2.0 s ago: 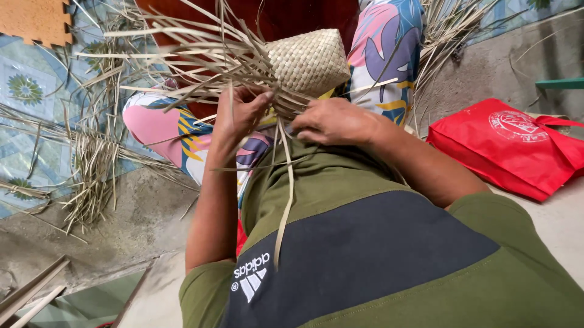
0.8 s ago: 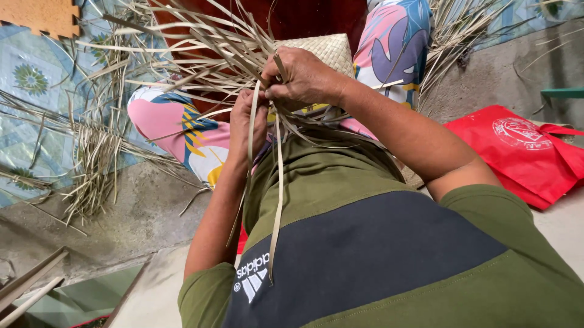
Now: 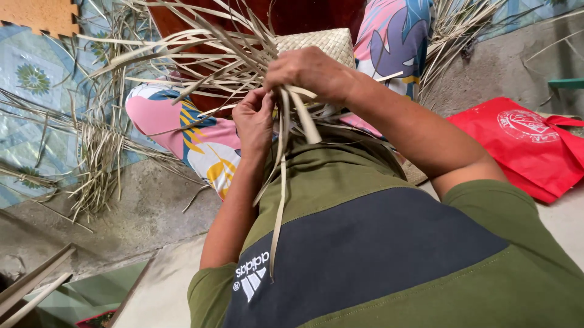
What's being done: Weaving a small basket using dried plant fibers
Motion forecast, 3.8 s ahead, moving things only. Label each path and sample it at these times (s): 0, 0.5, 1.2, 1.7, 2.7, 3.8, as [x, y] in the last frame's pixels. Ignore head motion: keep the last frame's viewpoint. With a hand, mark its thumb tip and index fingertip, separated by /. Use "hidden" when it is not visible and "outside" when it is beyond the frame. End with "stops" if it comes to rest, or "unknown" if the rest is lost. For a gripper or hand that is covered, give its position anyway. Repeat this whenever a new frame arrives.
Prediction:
partly woven fiber basket: [308, 51] [306, 43] [309, 48] [306, 56] [309, 61] [307, 73]
left hand: [271, 92]/[275, 92] [273, 86]/[266, 82] [273, 82]/[274, 74] [277, 79]/[276, 98] [285, 88]/[281, 95] [286, 85]/[288, 92]
right hand: [273, 95]/[271, 93] [265, 83]/[270, 80] [265, 67]/[267, 64] [285, 90]/[286, 91] [256, 62]/[259, 60] [260, 62]/[267, 58]

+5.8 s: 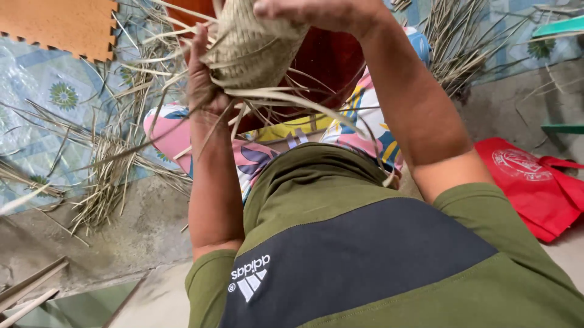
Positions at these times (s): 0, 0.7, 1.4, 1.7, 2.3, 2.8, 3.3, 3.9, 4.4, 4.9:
partly woven fiber basket: [254, 44] [254, 26] [283, 88] [278, 75] [293, 71] [284, 72] [283, 74] [295, 72] [299, 75] [301, 73]
left hand: [198, 31]/[216, 25] [238, 63]/[233, 44] [279, 107]/[277, 97] [265, 89]/[268, 85] [263, 98]/[261, 102] [231, 100]/[234, 89] [244, 96]/[245, 100] [265, 100]/[267, 99] [262, 98]/[264, 95] [267, 99]/[270, 96]
right hand: [258, 15]/[256, 12] [309, 55]/[298, 11] [287, 113]/[272, 63] [270, 84]/[266, 67] [247, 107]/[242, 99] [295, 77]/[280, 60] [298, 104]/[278, 77] [259, 93]/[260, 89] [257, 92]/[256, 84] [268, 103]/[263, 104]

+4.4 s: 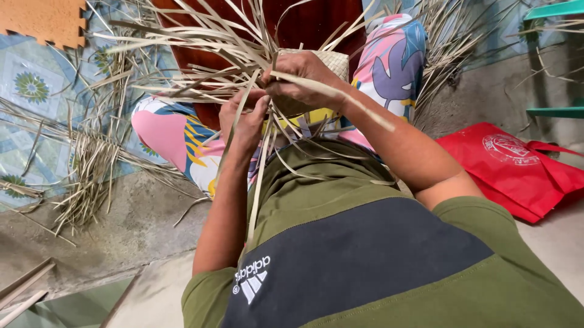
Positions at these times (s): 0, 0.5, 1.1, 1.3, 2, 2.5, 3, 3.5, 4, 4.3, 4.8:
left hand: [265, 98]/[267, 94] [269, 97]/[272, 94] [271, 96]/[271, 93] [271, 95]/[271, 94] [274, 93]/[272, 94] [278, 95]/[285, 102] [275, 95]/[274, 93] [261, 88]/[269, 95] [272, 92]/[279, 102] [278, 85]/[272, 95] [268, 85]/[259, 81]
right hand: [262, 94]/[261, 85] [274, 105]/[269, 106] [268, 91]/[266, 88] [282, 105]/[278, 104] [273, 90]/[277, 85] [264, 82]/[269, 85] [272, 85]/[269, 81] [278, 99]/[274, 108] [280, 131]/[272, 126] [287, 136]/[281, 135] [266, 80]/[269, 80]

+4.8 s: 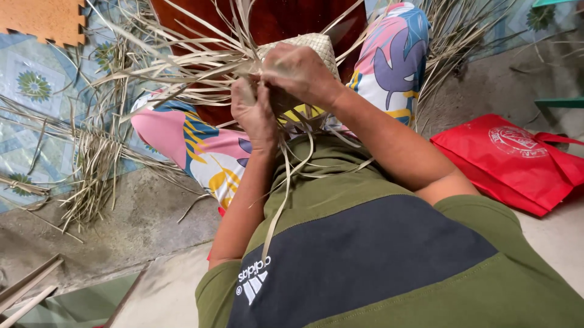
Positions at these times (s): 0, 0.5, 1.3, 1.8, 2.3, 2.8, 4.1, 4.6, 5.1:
partly woven fiber basket: [296, 60] [300, 69] [302, 63] [304, 66] [308, 69] [310, 68] [308, 67] [318, 78] [319, 76]
left hand: [265, 80]/[255, 76] [262, 96]/[261, 97] [265, 100]/[269, 101] [269, 97]/[270, 94] [275, 96]/[277, 92] [273, 94]/[276, 100] [272, 90]/[278, 89] [287, 91]/[288, 102] [288, 95]/[284, 93]
right hand: [262, 75]/[265, 75] [257, 121]/[240, 124] [271, 98]/[265, 92] [258, 92]/[263, 85] [274, 105]/[275, 106] [248, 77]/[244, 74] [288, 99]/[281, 102] [260, 66]/[259, 63] [298, 95]/[294, 96]

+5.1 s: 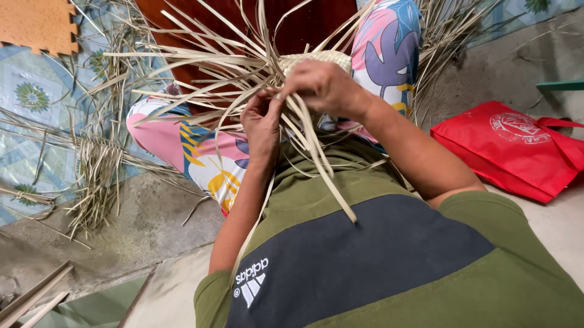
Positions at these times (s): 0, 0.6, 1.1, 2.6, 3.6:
partly woven fiber basket: [310, 75] [311, 89] [311, 76] [306, 66] [311, 76]
left hand: [280, 96]/[276, 94] [287, 100]/[287, 112] [289, 98]/[289, 95] [282, 92]/[274, 93] [271, 102]/[271, 104]
right hand: [289, 95]/[286, 97] [233, 50]/[217, 42] [280, 79]/[276, 79] [280, 83]/[271, 78] [276, 148]/[269, 143]

